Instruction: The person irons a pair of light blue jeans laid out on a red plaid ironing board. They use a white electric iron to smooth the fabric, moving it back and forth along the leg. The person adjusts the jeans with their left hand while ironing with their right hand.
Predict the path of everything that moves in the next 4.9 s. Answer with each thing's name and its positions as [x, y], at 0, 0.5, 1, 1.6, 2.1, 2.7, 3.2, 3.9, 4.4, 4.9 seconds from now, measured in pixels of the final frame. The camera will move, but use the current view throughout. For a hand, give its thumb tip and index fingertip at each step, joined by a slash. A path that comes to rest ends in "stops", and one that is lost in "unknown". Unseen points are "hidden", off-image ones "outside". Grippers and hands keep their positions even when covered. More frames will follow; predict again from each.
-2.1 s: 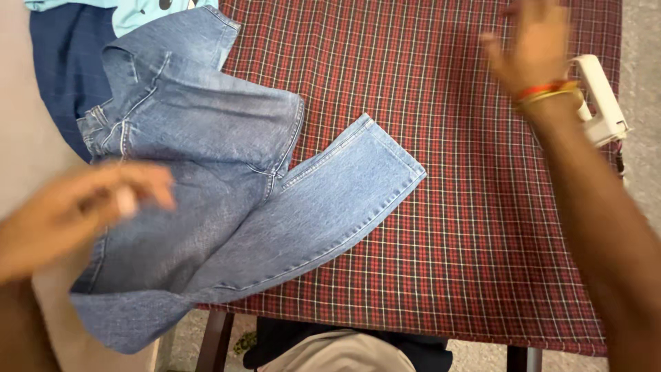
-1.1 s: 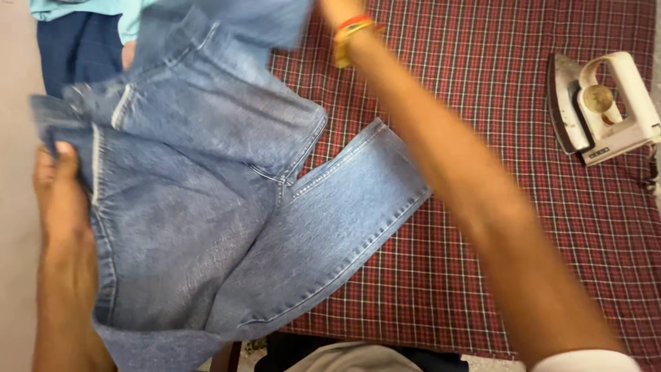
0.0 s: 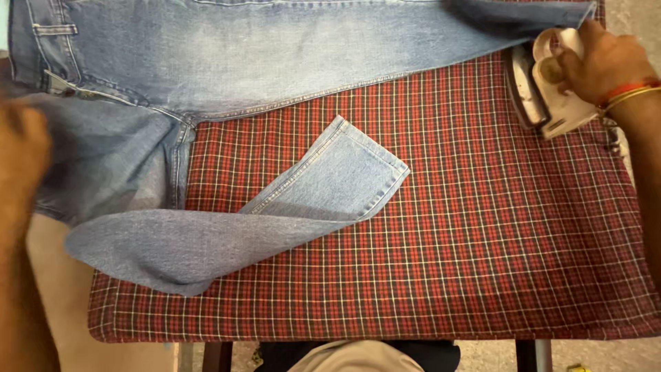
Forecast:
light blue jeans: [196, 109] [196, 102] [187, 101] [190, 109] [197, 111] [191, 107] [192, 104] [185, 83] [200, 79] [200, 79]
white electric iron: [558, 85] [541, 132] [541, 132] [541, 132] [541, 132] [541, 132] [541, 132] [555, 128] [421, 35] [378, 1]
left hand: [73, 122]/[60, 101] [188, 118]/[183, 92] [195, 117]/[204, 99] [211, 185]/[219, 180] [170, 301]/[180, 295] [278, 257]/[271, 172] [160, 174]/[152, 147] [243, 104]/[227, 57] [261, 31]/outside [250, 34]/outside
right hand: [560, 59]/[585, 42] [564, 62]/[572, 61] [536, 38]/[548, 27] [539, 55]/[539, 33] [359, 239]/[358, 244] [377, 200]/[359, 200] [432, 140]/[413, 120] [545, 98]/[558, 64] outside outside

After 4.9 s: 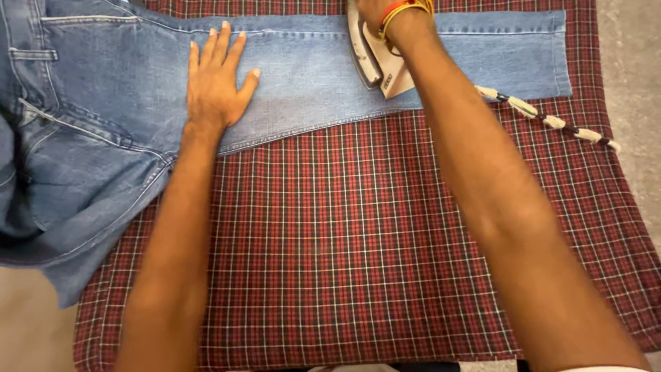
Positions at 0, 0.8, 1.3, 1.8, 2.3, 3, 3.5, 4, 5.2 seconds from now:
white electric iron: [382, 46] [548, 74] [545, 53] [537, 104] [499, 83] [504, 53] [463, 97] [447, 43] [423, 97]
left hand: [257, 73]/[242, 33] [247, 67]/[232, 29] [246, 63]/[232, 29] [250, 64]/[231, 26] [249, 68]/[230, 29] [249, 65]/[235, 32] [244, 64]/[231, 30] [249, 68]/[234, 34] [240, 77]/[226, 45]
right hand: [367, 4]/[374, 2] [558, 20]/[577, 13] [558, 17]/[559, 0] [528, 57]/[539, 53] [493, 33]/[498, 33] [495, 1]/outside [436, 65]/[439, 55] outside [404, 53]/[413, 43]

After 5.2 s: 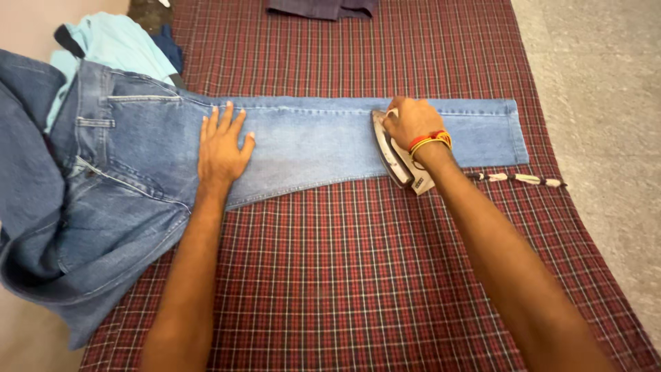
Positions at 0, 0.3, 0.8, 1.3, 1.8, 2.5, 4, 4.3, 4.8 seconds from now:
white electric iron: [403, 151] [395, 128] [396, 118] [397, 155] [392, 135] [389, 130] [353, 123] [357, 148] [351, 170]
right hand: [386, 117]/[393, 110] [376, 94]/[386, 84] [380, 78]/[384, 87] [381, 112]/[388, 112] [373, 91]/[386, 89] [370, 88]/[379, 87] [335, 81]/[348, 79] [333, 114]/[339, 109] [322, 140]/[330, 132]

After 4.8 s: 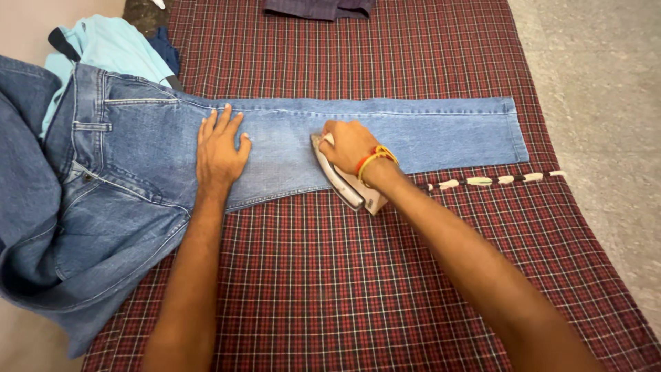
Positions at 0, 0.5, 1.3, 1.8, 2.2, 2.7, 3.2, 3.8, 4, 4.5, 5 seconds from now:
white electric iron: [350, 173] [325, 126] [330, 201] [300, 146] [292, 128] [370, 161] [436, 152] [415, 107] [410, 112] [452, 165] [468, 122]
right hand: [320, 142]/[328, 134] [299, 86]/[309, 83] [298, 181]/[299, 175] [267, 111]/[278, 107] [262, 93]/[272, 86] [332, 156]/[335, 133] [416, 138]/[419, 129] [391, 74]/[402, 59] [387, 84]/[398, 69] [430, 136]/[441, 128] [447, 89]/[464, 72]

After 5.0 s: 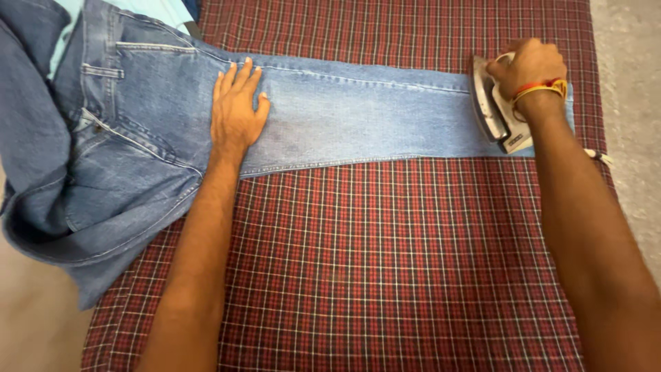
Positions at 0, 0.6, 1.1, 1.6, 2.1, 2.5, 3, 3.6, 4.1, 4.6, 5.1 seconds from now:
white electric iron: [506, 105] [508, 116] [523, 166] [537, 113] [542, 127] [539, 180] [541, 129] [547, 112] [515, 169] [502, 125] [503, 92]
right hand: [488, 65]/[510, 48] [490, 83]/[502, 76] [511, 127]/[525, 124] [532, 75]/[553, 71] [543, 86]/[554, 88] [537, 140]/[549, 135] [539, 80]/[554, 86] [545, 60]/[568, 70] [502, 127]/[507, 129] [491, 81]/[501, 79] [492, 40]/[518, 38]

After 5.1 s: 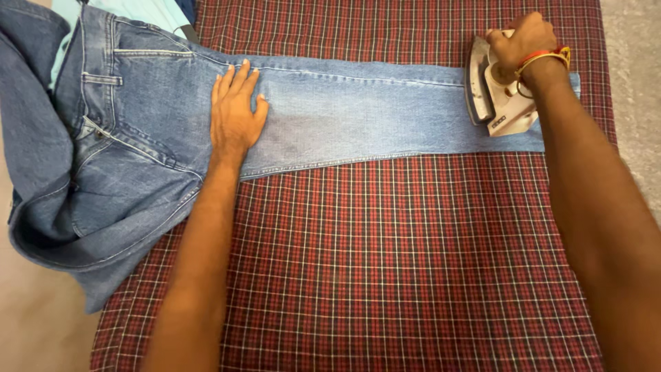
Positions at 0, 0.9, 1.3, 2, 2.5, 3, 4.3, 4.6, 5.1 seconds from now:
white electric iron: [503, 86] [464, 133] [456, 98] [457, 111] [448, 149] [423, 90] [404, 123] [393, 92] [390, 108]
right hand: [490, 33]/[516, 31] [438, 100]/[449, 92] [435, 55]/[448, 47] [436, 73]/[443, 67] [425, 118]/[434, 112] [397, 50]/[413, 40] [378, 85]/[389, 77] [365, 49]/[384, 45] [362, 75]/[369, 70]

